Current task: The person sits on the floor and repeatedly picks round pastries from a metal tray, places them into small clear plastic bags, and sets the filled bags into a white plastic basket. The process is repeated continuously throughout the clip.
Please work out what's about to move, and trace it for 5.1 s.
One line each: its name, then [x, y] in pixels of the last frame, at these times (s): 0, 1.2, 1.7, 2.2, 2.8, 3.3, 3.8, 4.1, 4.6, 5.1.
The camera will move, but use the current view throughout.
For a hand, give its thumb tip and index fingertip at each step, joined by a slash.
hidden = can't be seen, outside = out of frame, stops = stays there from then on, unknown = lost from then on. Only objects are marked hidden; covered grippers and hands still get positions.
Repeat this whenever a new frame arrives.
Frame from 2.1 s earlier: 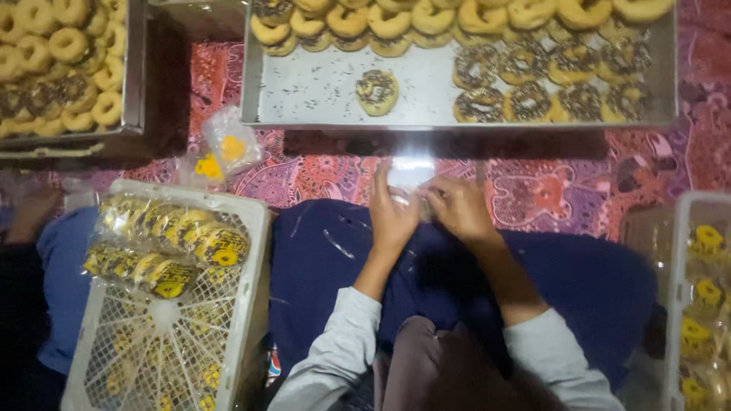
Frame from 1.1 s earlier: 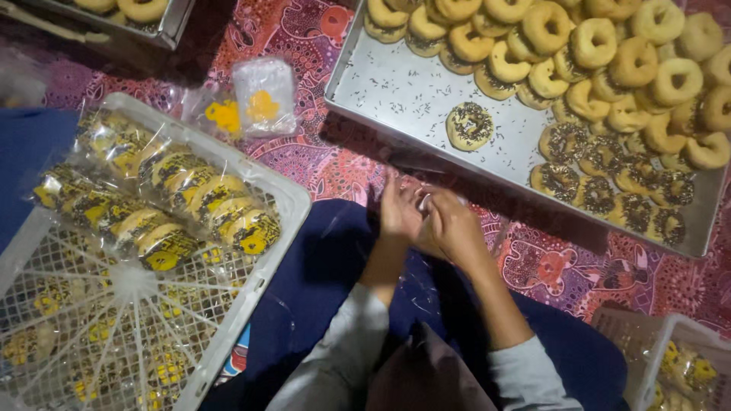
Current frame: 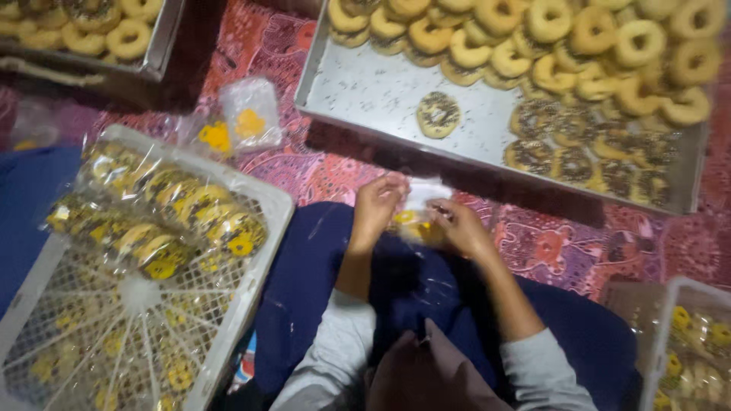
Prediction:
pale sprinkled donut: [437, 114] [437, 114] [437, 114] [411, 199] [400, 194] [337, 273] [351, 273] [349, 252] [316, 236] [464, 222]
clear bag with yellow logo: [412, 217] [433, 190] [363, 182] [360, 176] [398, 186] [337, 261] [352, 268] [349, 249] [316, 236] [463, 222]
left hand: [404, 190]/[405, 184] [445, 216]/[444, 210] [343, 170]/[356, 168] [330, 166]/[350, 159] [428, 224]/[393, 193] [319, 251]/[328, 244] [334, 260]/[339, 250] [333, 265]/[326, 248] [300, 264]/[303, 268] [432, 209]/[428, 194]
right hand: [429, 213]/[428, 205] [450, 216]/[450, 198] [443, 144]/[470, 98] [423, 220]/[420, 186] [404, 212]/[410, 181] [348, 257]/[351, 255] [354, 243]/[346, 219] [360, 268]/[355, 238] [353, 249]/[355, 254] [469, 225]/[475, 214]

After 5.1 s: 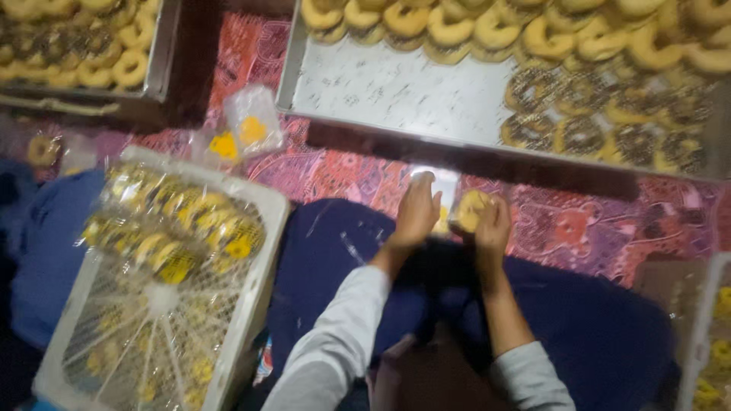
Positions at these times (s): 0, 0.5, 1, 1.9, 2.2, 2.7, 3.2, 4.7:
chocolate sprinkled donut: [533, 88] [533, 88] [533, 88] [436, 189] [406, 198] [395, 210] [380, 225] [334, 260]
clear bag with yellow logo: hidden [444, 204] [469, 194] [374, 178] [371, 174] [377, 185] [368, 216] [336, 253]
left hand: [436, 200]/[430, 184] [449, 201]/[432, 177] [461, 220]/[452, 219] [346, 171]/[366, 160] [347, 169]/[369, 150] [355, 180]/[372, 155] [380, 241]/[376, 226] [310, 252]/[316, 244]
right hand: [477, 213]/[482, 201] [447, 200]/[444, 200] [467, 222]/[474, 204] [438, 215]/[445, 160] [410, 220]/[423, 192] [400, 229]/[409, 196] [395, 227]/[388, 205] [350, 210]/[346, 203]

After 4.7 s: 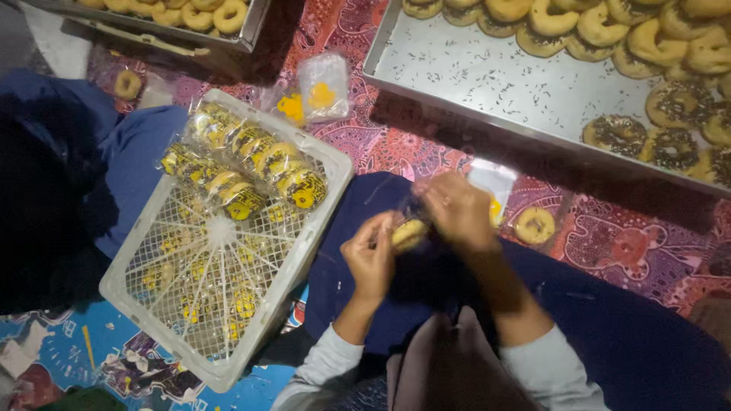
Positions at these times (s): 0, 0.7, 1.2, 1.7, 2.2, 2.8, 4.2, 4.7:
pale sprinkled donut: [535, 225] [535, 225] [535, 225] [535, 225] [535, 225] [535, 225] outside hidden
chocolate sprinkled donut: [408, 234] [406, 254] [423, 218] [492, 198] [479, 211] [405, 231] outside hidden
clear bag with yellow logo: [536, 223] [536, 223] [536, 223] [536, 223] [536, 223] [536, 223] outside hidden
clear bag with yellow logo: [409, 228] [405, 248] [417, 218] [485, 199] [474, 213] [402, 231] outside hidden
left hand: [386, 222]/[391, 217] [379, 231]/[389, 222] [389, 228]/[390, 235] [477, 204]/[472, 200] [463, 221]/[462, 208] [385, 222]/[383, 236] [689, 346]/[719, 317] [540, 212]/[532, 206]
right hand: [431, 190]/[429, 183] [428, 240]/[416, 227] [440, 224]/[443, 229] [531, 245]/[528, 244] [496, 213]/[492, 206] [431, 223]/[430, 226] outside outside

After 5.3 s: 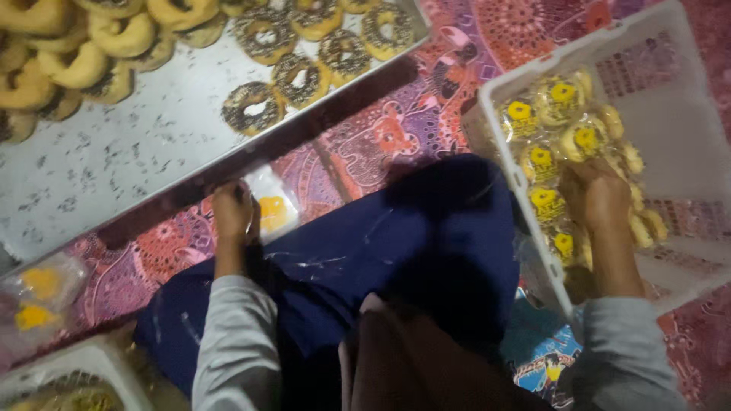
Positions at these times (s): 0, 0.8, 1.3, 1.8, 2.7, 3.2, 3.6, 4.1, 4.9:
chocolate sprinkled donut: [266, 34] [266, 34] [266, 34] [266, 34] [222, 200] [216, 327] [222, 355] [214, 344] [219, 329]
clear bag with yellow logo: [267, 205] [257, 235] [226, 245] [186, 234] [169, 217] [188, 355] [193, 373] [188, 363] [206, 341]
left hand: [246, 193]/[244, 192] [245, 223]/[217, 213] [228, 230]/[225, 226] [169, 223]/[159, 221] [156, 237]/[189, 194] [198, 364]/[158, 358] [164, 377]/[169, 366] [161, 380]/[160, 366] [176, 370]/[187, 378]
right hand: [568, 177]/[567, 166] [255, 202]/[252, 201] [251, 215]/[239, 199] [239, 155]/[245, 136] [187, 240]/[167, 212] [197, 329]/[189, 323] [194, 373]/[194, 367] [197, 311]/[190, 298] [229, 315]/[237, 314]

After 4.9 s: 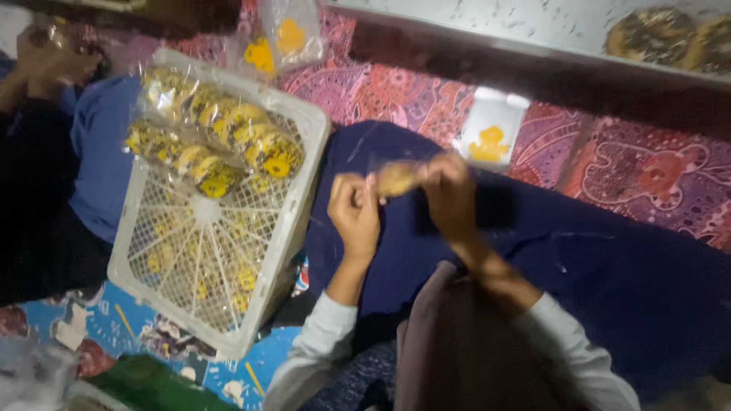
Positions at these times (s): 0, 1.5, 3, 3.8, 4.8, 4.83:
chocolate sprinkled donut: [396, 178] [591, 80] hidden [547, 136] stops
chocolate sprinkled donut: outside outside [519, 113] [432, 181] [402, 151] [401, 150]
clear bag with yellow logo: [396, 178] [584, 82] hidden [547, 133] stops
clear bag with yellow logo: hidden [496, 124] [463, 73] [433, 164] [410, 143] [408, 143]
left hand: [373, 178]/[371, 191] [505, 159]/[506, 145] [456, 86]/[486, 61] [418, 160]/[425, 150] [379, 136]/[384, 122] [382, 138]/[384, 122]
right hand: [428, 175]/[430, 180] [552, 123]/[555, 114] [497, 131]/[523, 75] [447, 162]/[448, 153] [452, 170]/[457, 132] [432, 195]/[440, 147]

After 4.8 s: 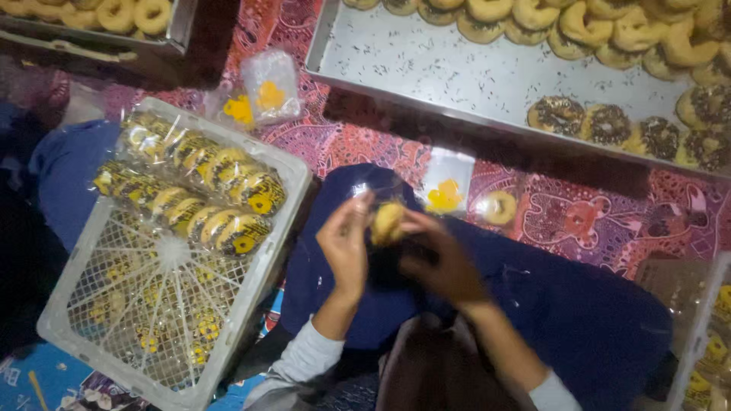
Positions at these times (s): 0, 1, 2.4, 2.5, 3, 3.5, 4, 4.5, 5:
chocolate sprinkled donut: [497, 207] [497, 207] [526, 202] [579, 245] outside hidden hidden hidden hidden
chocolate sprinkled donut: [387, 223] [390, 253] [517, 208] [538, 195] outside hidden hidden hidden hidden
clear bag with yellow logo: [497, 204] [497, 204] [526, 202] [580, 245] outside hidden hidden hidden hidden
clear bag with yellow logo: [387, 217] [389, 245] [508, 210] [523, 197] outside hidden hidden hidden hidden
clear bag with yellow logo: hidden hidden hidden hidden [468, 192] [468, 192] [456, 191] [447, 203] [463, 212]
left hand: [365, 212]/[367, 198] [362, 232]/[371, 227] [506, 219]/[509, 214] [510, 215]/[508, 194] [484, 204]/[479, 184] [439, 196]/[436, 189] [438, 184]/[434, 181] [430, 188]/[428, 182] [461, 189]/[465, 185]
right hand: [407, 263]/[414, 222] [410, 224]/[393, 214] [532, 207]/[533, 202] [553, 205]/[535, 210] outside outside [618, 263]/[630, 252] [455, 202]/[465, 190] [499, 186]/[509, 163]

